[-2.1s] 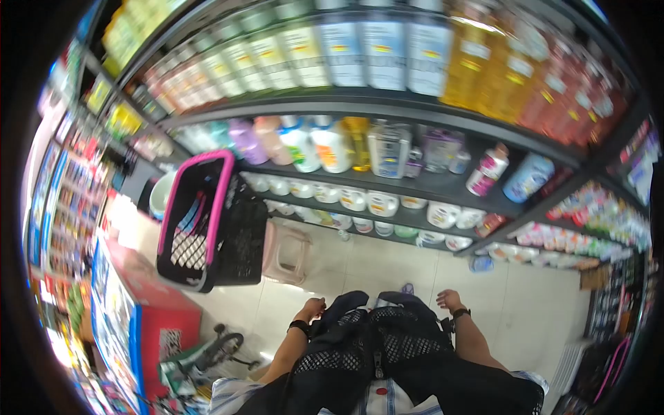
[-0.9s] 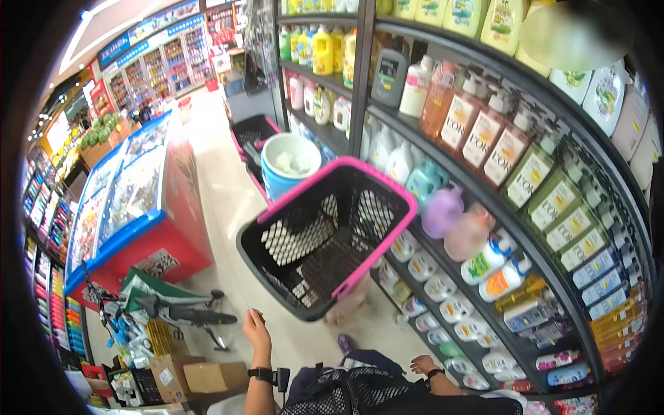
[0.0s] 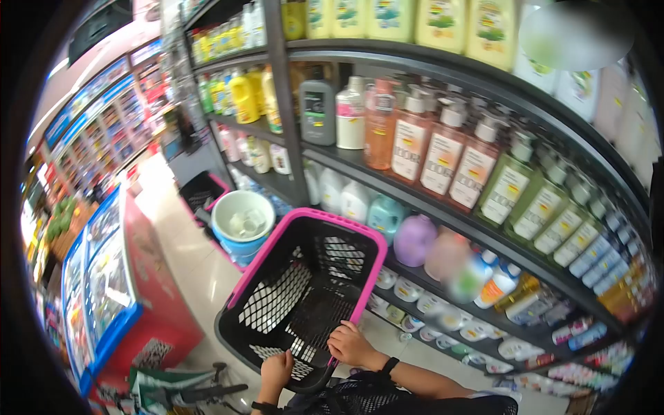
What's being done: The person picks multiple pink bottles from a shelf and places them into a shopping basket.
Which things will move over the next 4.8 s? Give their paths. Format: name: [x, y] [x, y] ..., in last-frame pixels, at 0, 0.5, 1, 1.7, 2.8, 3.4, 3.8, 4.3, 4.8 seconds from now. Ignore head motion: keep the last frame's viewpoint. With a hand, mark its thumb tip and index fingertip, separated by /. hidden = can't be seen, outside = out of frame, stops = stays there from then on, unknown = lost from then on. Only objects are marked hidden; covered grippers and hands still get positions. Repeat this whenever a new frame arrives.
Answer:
black shopping basket with pink handle: [303, 296] [306, 304] [307, 311] [310, 318] [317, 317] stops
left hand: [290, 352]/[290, 364] [288, 357]/[293, 372] [296, 371]/[297, 382] [300, 376]/[296, 383] [409, 367]/[399, 369] [406, 350]/[394, 351] [403, 352]/[392, 354] [405, 359]/[397, 358] [440, 368]/[431, 366]
right hand: [331, 346]/[333, 344] [331, 351]/[331, 346] [338, 359]/[344, 343] [401, 356]/[402, 346] [501, 238]/[531, 208] [503, 213]/[522, 195] [504, 216]/[525, 194] [479, 282]/[481, 271] [474, 357]/[473, 354]

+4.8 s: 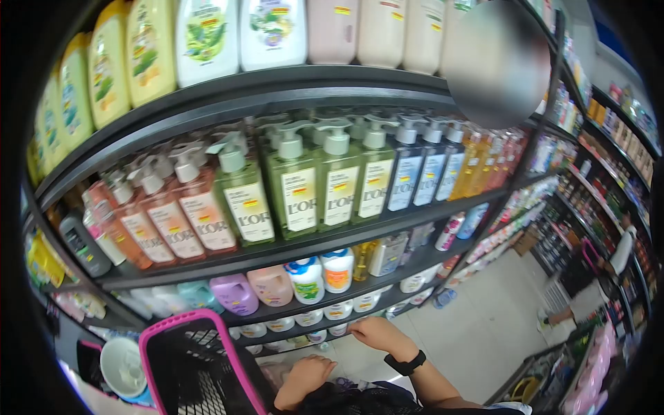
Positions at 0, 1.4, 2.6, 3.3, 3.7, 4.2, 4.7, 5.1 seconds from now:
left hand: [335, 366]/[326, 368] [492, 351]/[483, 349] [494, 254]/[488, 257] [492, 255]/[485, 260] [493, 257]/[485, 264] [493, 257]/[486, 264] [499, 239]/[493, 239] [517, 198]/[513, 178]
right hand: [355, 334]/[352, 331] [481, 364]/[484, 358] [516, 220]/[518, 202] [517, 191]/[525, 172] [515, 184]/[524, 165] [510, 182]/[517, 162] stops

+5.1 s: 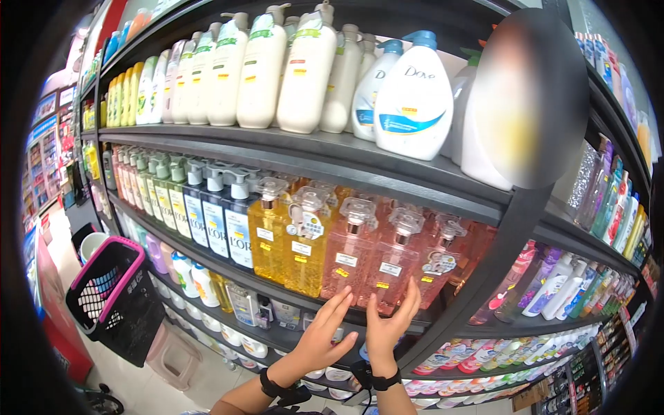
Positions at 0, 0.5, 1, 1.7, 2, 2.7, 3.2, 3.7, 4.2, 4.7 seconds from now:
clear pink pump bottle: [392, 265] [391, 262] [392, 268] [355, 340] [355, 345] [259, 353] [144, 354] [104, 354] [86, 309] [84, 265]
left hand: [356, 336]/[352, 296] [390, 342]/[379, 295] [388, 343]/[376, 294] [350, 372]/[346, 338] [346, 370]/[336, 340] [249, 378]/[237, 355] [140, 378]/[136, 361] [105, 371]/[103, 359] [89, 315]/[87, 311] [83, 263]/[85, 269]
right hand: [375, 297]/[412, 279] [381, 300]/[414, 278] [378, 304]/[408, 287] [355, 376]/[377, 345] [348, 369]/[360, 340] [268, 368]/[273, 345] [149, 369]/[153, 353] [107, 363]/[111, 352] [93, 314]/[96, 306] [119, 286]/[118, 282]

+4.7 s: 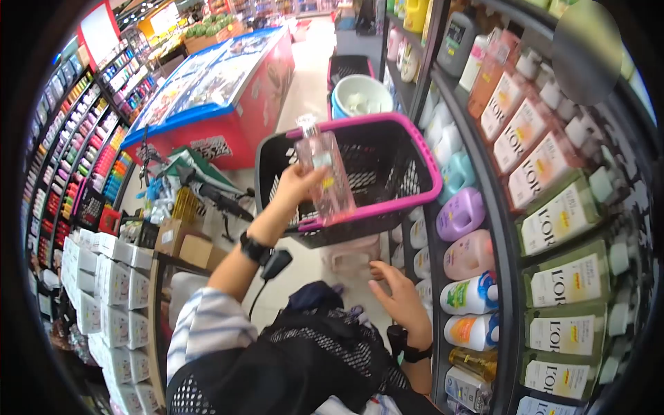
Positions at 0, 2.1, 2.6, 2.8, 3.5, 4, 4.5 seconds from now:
left hand: [324, 169]/[323, 172] [387, 155]/[389, 154] [365, 413]/[370, 411] outside outside outside outside
right hand: [372, 283]/[376, 265] [354, 364]/[352, 364] [278, 379]/[278, 375] [274, 387]/[276, 384] outside unknown

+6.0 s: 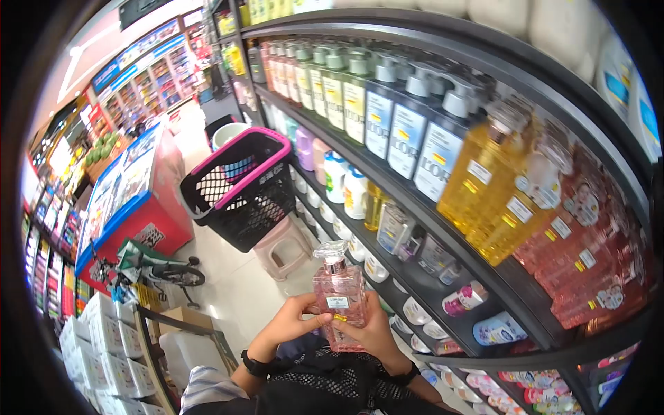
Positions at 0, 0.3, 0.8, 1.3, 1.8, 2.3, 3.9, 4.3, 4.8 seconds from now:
clear pink pump bottle: [340, 301] [284, 275] [207, 248] [208, 210] [215, 168] [235, 180] hidden hidden hidden
left hand: [330, 317]/[331, 304] [278, 291]/[281, 279] [203, 255]/[208, 250] [203, 212]/[209, 216] [211, 168]/[212, 177] [234, 177]/[236, 184] [249, 133]/[249, 141] [297, 279]/[301, 278] [366, 340]/[369, 334]
right hand: [334, 320]/[353, 299] [281, 294]/[297, 274] [207, 260]/[221, 248] [220, 208]/[221, 213] [283, 202]/[284, 203] [340, 263]/[340, 267] [284, 329]/[285, 330] [283, 362]/[284, 360] [340, 372]/[339, 370]

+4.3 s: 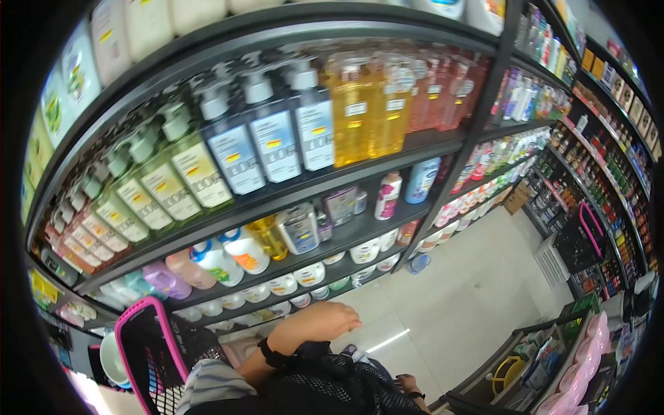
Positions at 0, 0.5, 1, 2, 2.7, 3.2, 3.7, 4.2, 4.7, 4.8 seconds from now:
clear pink pump bottle with round sticker: [459, 93] [459, 93] [459, 93] [458, 91] [455, 170] [425, 224] [378, 286] [299, 402] outside outside
left hand: [348, 323]/[346, 321] [419, 269]/[412, 267] [427, 212]/[421, 212] [415, 206]/[410, 209] [457, 204]/[438, 180] [433, 232]/[412, 226] [379, 303]/[349, 305] [303, 414]/[285, 408] outside outside
right hand: [397, 376]/[394, 376] [418, 319]/[414, 322] [450, 213]/[447, 212] [442, 112]/[467, 95] [446, 203]/[452, 157] [439, 249]/[417, 243] [399, 295]/[387, 291] [329, 393]/[321, 386] outside outside

